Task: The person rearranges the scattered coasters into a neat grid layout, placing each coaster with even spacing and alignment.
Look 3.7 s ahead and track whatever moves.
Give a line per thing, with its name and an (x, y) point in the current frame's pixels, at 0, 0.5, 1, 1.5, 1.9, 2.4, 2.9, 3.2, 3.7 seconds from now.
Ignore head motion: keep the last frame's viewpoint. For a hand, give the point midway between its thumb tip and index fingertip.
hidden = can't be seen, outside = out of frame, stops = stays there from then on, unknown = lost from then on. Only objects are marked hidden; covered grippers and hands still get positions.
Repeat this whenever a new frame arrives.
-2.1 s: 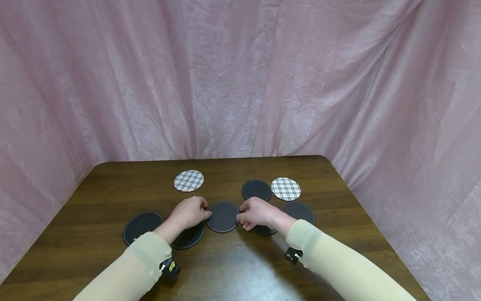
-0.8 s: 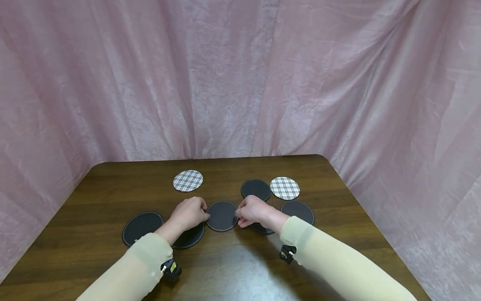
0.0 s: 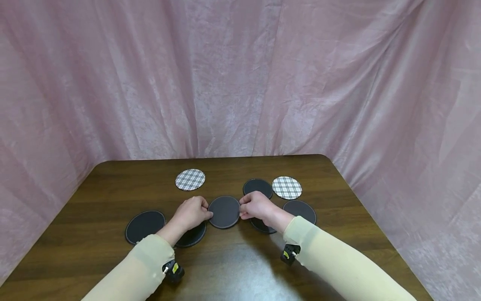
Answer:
dark brown round coaster: (225, 212) (227, 210) (231, 213) (231, 217) stops
left hand: (208, 211) (213, 208) (216, 211) (217, 214) (217, 216) (218, 217) (218, 217) (216, 211) unknown

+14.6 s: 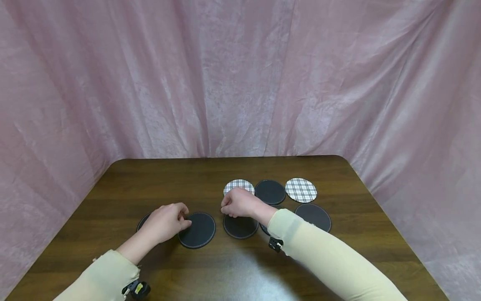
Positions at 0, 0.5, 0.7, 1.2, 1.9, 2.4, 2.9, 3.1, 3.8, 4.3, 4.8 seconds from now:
black round coaster: (197, 230) (197, 230) (197, 230) (197, 230) (196, 230) (196, 230) (196, 231) (196, 232) (196, 230) (201, 217) (203, 214)
left hand: (189, 219) (182, 227) (181, 228) (180, 230) (181, 231) (181, 232) (181, 233) (181, 232) (181, 232) (184, 220) (187, 215)
right hand: (221, 211) (214, 215) (213, 215) (212, 218) (210, 223) (209, 224) (210, 221) (212, 225) (210, 227) (214, 210) (217, 208)

